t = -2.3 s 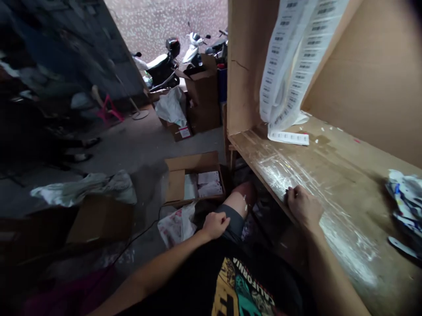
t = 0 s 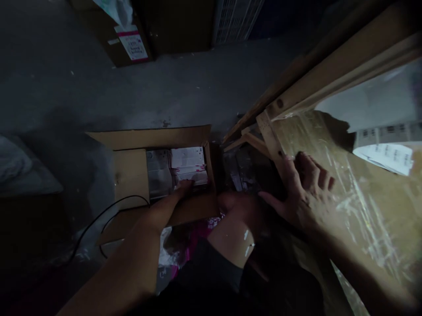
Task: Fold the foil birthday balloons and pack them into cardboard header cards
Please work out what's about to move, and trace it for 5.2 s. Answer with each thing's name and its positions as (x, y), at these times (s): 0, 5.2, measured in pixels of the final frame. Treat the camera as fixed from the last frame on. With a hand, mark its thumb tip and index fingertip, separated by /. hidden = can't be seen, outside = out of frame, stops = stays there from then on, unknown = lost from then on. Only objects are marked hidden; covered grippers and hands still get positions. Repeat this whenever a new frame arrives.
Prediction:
left hand: (196, 186)/(194, 182) (381, 224)/(362, 192)

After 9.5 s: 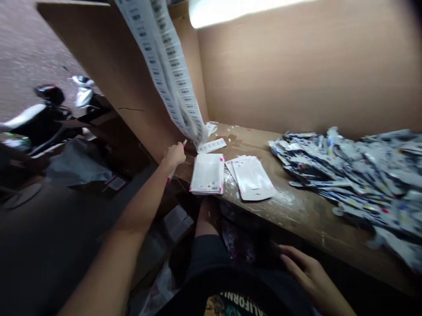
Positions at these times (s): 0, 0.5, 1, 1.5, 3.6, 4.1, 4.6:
stack of pink and white header cards: (252, 178) (252, 178) (250, 175) (270, 227) (175, 163) (180, 160) (180, 160)
stack of pink and white header cards: (208, 174) (208, 174) (208, 174) (208, 174) (208, 174) (207, 175) (247, 184)
small black snips: hidden (293, 198) hidden hidden hidden hidden (267, 190)
left hand: (182, 157)/(180, 150) (227, 169)/(226, 162) (248, 178)/(244, 173) (274, 197)/(277, 189) (192, 157)/(189, 154) (203, 173)/(194, 172) (245, 184)/(236, 177)
right hand: (281, 257)/(275, 250) (285, 199)/(285, 202) unknown

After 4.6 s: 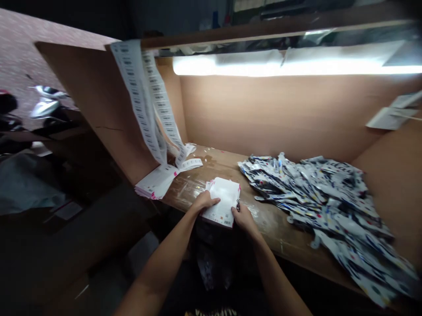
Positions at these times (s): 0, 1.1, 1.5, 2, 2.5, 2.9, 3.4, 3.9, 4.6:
stack of pink and white header cards: (222, 201) (269, 225) (287, 208) (293, 196) (317, 214) (296, 221) (268, 247) (233, 257) (227, 271)
left hand: (219, 201)/(212, 195) (258, 209)/(260, 210) (277, 209)/(275, 201) (280, 189)/(275, 181) (268, 207)/(256, 201) (292, 218)/(287, 212) (274, 234)/(272, 235) (238, 240)/(235, 237) (237, 249)/(235, 238)
right hand: (233, 208)/(232, 206) (283, 218)/(275, 211) (298, 217)/(297, 211) (348, 229)/(339, 222) (337, 224)/(337, 217) (305, 224)/(298, 221) (298, 253)/(291, 251) (256, 253)/(249, 239) (250, 244)/(244, 240)

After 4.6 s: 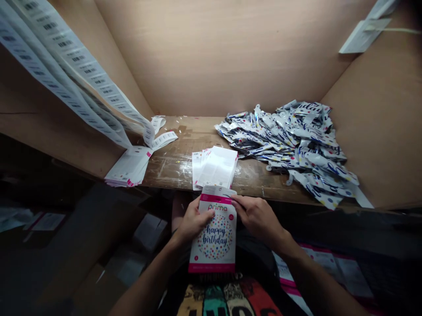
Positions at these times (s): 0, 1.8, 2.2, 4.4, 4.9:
stack of pink and white header cards: (214, 231) (207, 251) (210, 252) (228, 227) (223, 212)
small black snips: hidden (232, 214) (234, 214) (250, 200) (249, 191)
right hand: (232, 202)/(227, 200) (225, 225)/(221, 211) (227, 226)/(224, 212) (239, 208)/(238, 199) unknown

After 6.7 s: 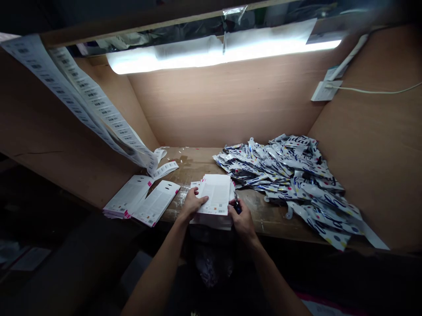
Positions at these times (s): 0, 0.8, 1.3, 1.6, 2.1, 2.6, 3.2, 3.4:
stack of pink and white header cards: (214, 195) (279, 192) (271, 193) (269, 204) (253, 236) (162, 258) (177, 258) (186, 261)
thin bunch of birthday header cards: hidden hidden hidden hidden hidden (235, 201) (213, 197) (213, 197)
small black snips: (237, 204) hidden hidden (291, 195) (271, 210) hidden hidden hidden
left hand: (209, 198)/(202, 190) (258, 194)/(250, 173) (261, 192)/(258, 180) (256, 191)/(260, 189) (240, 216)/(247, 213) (169, 233)/(169, 222) (191, 236)/(189, 222) (197, 241)/(197, 226)
right hand: (228, 205)/(230, 204) (277, 203)/(277, 194) (274, 195)/(277, 186) (277, 199)/(281, 189) (262, 222)/(259, 210) (243, 199)/(246, 188) (210, 229)/(210, 226) (210, 232)/(212, 231)

